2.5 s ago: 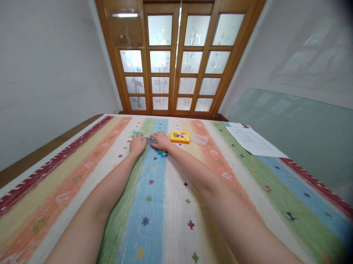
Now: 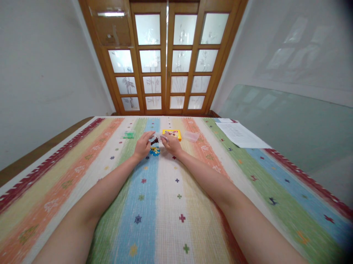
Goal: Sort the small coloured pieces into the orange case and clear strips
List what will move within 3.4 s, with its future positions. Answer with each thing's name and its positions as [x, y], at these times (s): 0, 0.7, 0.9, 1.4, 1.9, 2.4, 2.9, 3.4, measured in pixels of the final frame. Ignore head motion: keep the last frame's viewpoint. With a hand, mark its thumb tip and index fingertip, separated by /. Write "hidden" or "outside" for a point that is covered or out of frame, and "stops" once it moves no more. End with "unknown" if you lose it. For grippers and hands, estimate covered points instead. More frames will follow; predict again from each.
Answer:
clear plastic case for dark pieces: [155, 138] [157, 136] [156, 136] [151, 135] [140, 133] [141, 138] stops
left hand: [150, 143]/[156, 133] [153, 143]/[158, 133] [154, 140]/[153, 130] [153, 136]/[149, 129] [140, 134]/[134, 128] [136, 137]/[133, 135] [136, 141]/[139, 141] [137, 140]/[139, 142]

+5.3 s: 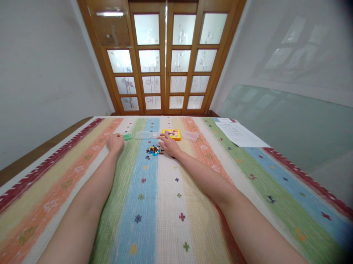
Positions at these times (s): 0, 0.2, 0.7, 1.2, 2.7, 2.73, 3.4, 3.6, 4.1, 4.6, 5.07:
clear plastic case for green pieces: hidden [128, 137] [128, 136] [147, 135] [156, 139] [156, 139] [156, 136] [155, 135] [149, 136] [151, 134] [144, 132]
right hand: [160, 143]/[157, 139] [160, 143]/[157, 139] [160, 143]/[157, 139] [159, 141]/[156, 136] [168, 134]/[164, 132] [168, 134]/[164, 132] [165, 137]/[162, 134] [165, 138]/[161, 134] [159, 144]/[153, 138] [158, 144]/[154, 136] [164, 137]/[162, 130]

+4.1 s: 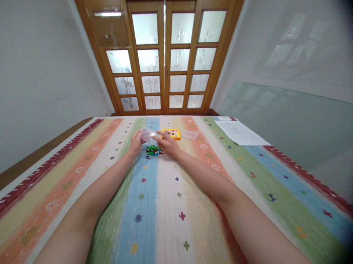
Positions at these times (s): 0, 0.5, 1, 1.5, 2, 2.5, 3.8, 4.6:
clear plastic case for green pieces: [148, 136] [151, 134] [143, 132] [126, 136] [129, 136] hidden [133, 134] [132, 133]
yellow-orange picture box: [172, 133] [172, 133] [172, 133] [172, 133] [172, 133] [166, 134] [160, 134] [160, 134]
empty clear plastic case: [190, 135] [190, 135] [190, 135] [188, 134] [185, 135] [180, 136] [173, 136] [175, 136]
small clear plastic box: [155, 135] [155, 135] [155, 135] [155, 135] [155, 135] [152, 134] [145, 135] [145, 135]
left hand: [144, 132]/[147, 131] [150, 135]/[150, 132] [142, 132]/[141, 131] [126, 136]/[119, 133] [129, 138]/[128, 135] unknown
right hand: [158, 143]/[152, 138] [158, 144]/[154, 136] [164, 137]/[162, 130] [187, 133]/[187, 131] [188, 135]/[185, 133] [185, 136]/[182, 135] [177, 140]/[174, 135] [180, 134]/[181, 134]

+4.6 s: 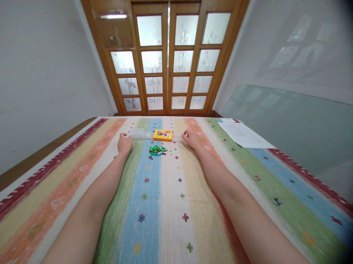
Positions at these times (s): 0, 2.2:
yellow-orange picture box: [163, 135] [137, 131]
empty clear plastic case: [178, 137] [151, 133]
right hand: [183, 135]/[184, 135] [156, 136]/[156, 132]

